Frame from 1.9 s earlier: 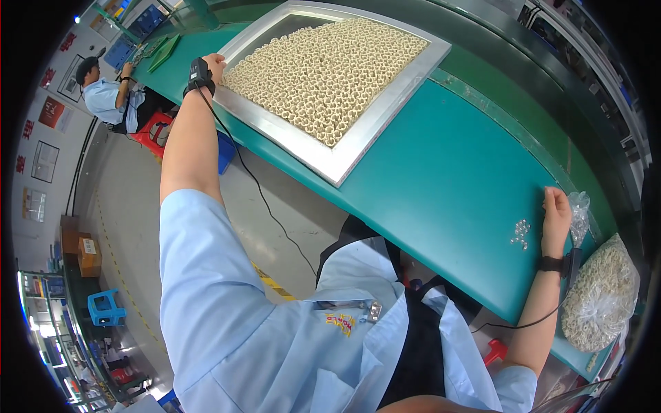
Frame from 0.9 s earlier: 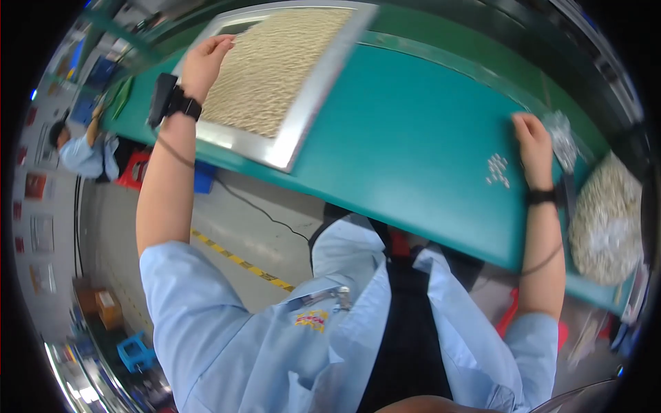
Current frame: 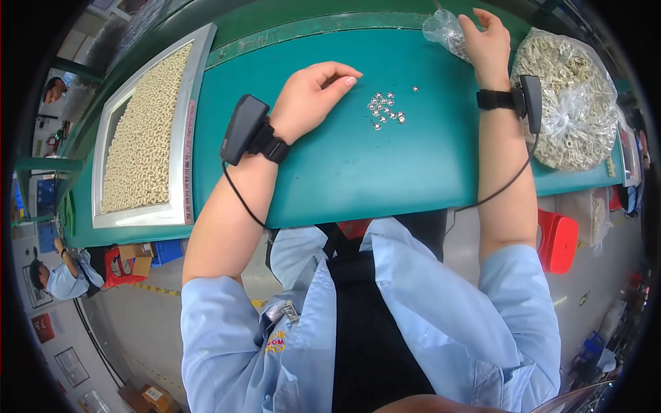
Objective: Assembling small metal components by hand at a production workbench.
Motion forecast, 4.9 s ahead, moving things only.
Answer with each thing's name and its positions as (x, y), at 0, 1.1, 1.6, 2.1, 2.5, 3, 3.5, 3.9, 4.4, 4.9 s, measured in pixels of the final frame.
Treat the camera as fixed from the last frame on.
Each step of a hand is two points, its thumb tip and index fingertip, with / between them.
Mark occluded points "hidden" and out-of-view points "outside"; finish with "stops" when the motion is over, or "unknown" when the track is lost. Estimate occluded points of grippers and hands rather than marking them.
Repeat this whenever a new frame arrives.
small clear plastic bag of metal parts: (447, 33) (429, 57) (422, 53) (407, 52) (409, 58) (410, 60) (413, 62) (414, 63) (413, 64) (424, 60)
right hand: (469, 17)/(478, 14) (442, 24)/(446, 22) (426, 36)/(436, 33) (417, 30)/(418, 27) (420, 34)/(420, 29) (427, 32)/(428, 25) unknown

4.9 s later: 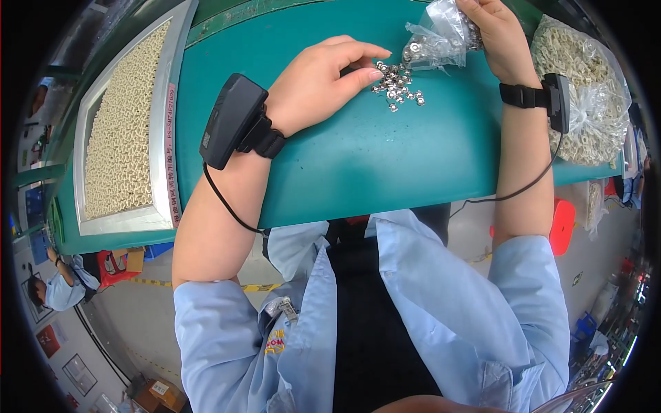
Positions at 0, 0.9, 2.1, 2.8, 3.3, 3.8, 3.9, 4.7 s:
small clear plastic bag of metal parts: (442, 35) (426, 33) (442, 26) (431, 27) (437, 24) stops
right hand: outside (425, 40)/(420, 19) outside (440, 19)/outside (426, 50)/(416, 37) (424, 46)/(421, 36) (423, 51)/(421, 41) (410, 63)/(400, 58)

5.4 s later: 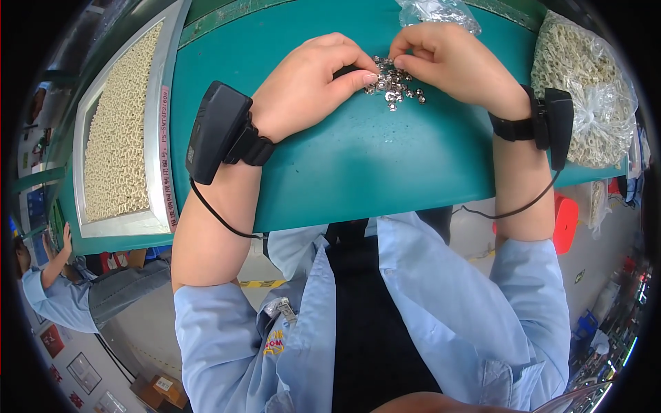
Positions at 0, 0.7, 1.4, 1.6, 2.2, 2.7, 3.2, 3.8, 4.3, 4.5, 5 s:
pile of small shiny metal caps: (393, 83) (392, 88) (390, 87) (390, 83) (385, 85) (390, 83) (378, 88) (386, 86) stops
left hand: (368, 78)/(371, 71) (370, 78)/(368, 73) (362, 65)/(357, 63) stops
right hand: (402, 64)/(399, 58) (388, 73)/(384, 66) (388, 72)/(387, 65) (389, 66)/(389, 59) (380, 73)/(379, 67) (387, 65)/(389, 61) (380, 93)/(374, 82) (389, 70)/(392, 67) (398, 76)/(399, 69) (403, 76)/(405, 69) (391, 69)/(393, 64)

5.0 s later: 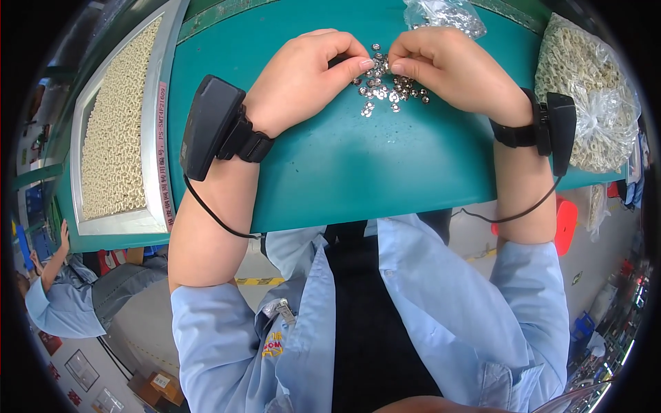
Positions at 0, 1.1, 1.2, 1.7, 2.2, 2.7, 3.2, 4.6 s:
left hand: (367, 64)/(360, 64) (367, 65)/(363, 65) (367, 65)/(363, 65) (368, 66)/(363, 65) (367, 67)/(364, 66) (368, 66)/(363, 65) (371, 70)/(379, 43) (368, 74)/(371, 51)
right hand: (395, 68)/(397, 63) (408, 74)/(406, 67) (411, 73)/(409, 66) (412, 73)/(414, 71) (409, 55)/(400, 48) (413, 61)/(414, 56) (433, 31)/(430, 32) (472, 15)/(466, 13)

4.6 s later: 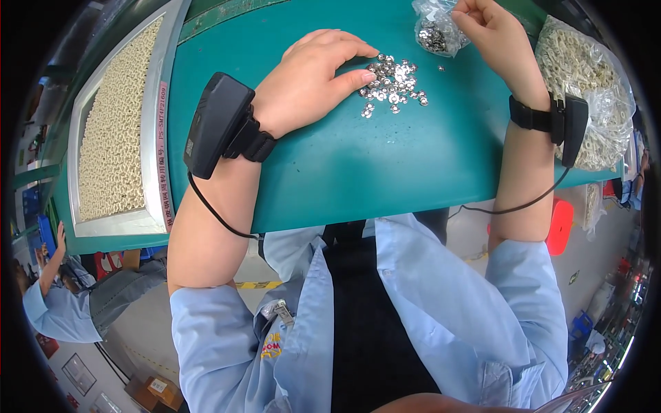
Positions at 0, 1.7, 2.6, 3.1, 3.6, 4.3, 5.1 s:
single small shiny metal cap: (441, 68) (438, 72) (440, 81) (422, 83) (415, 83) hidden hidden
right hand: (469, 19)/(463, 17) (447, 62)/(444, 62) (447, 69)/(445, 71) (436, 76)/(437, 80) (430, 80)/(431, 84) (414, 74)/(411, 73) (404, 72)/(400, 73)

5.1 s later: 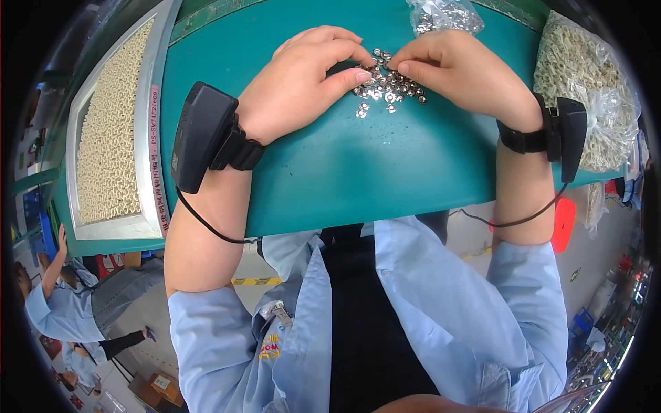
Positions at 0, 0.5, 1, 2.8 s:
right hand: (401, 68)/(398, 69) (400, 62)/(393, 60) (394, 61)/(388, 58) (392, 62)/(383, 55)

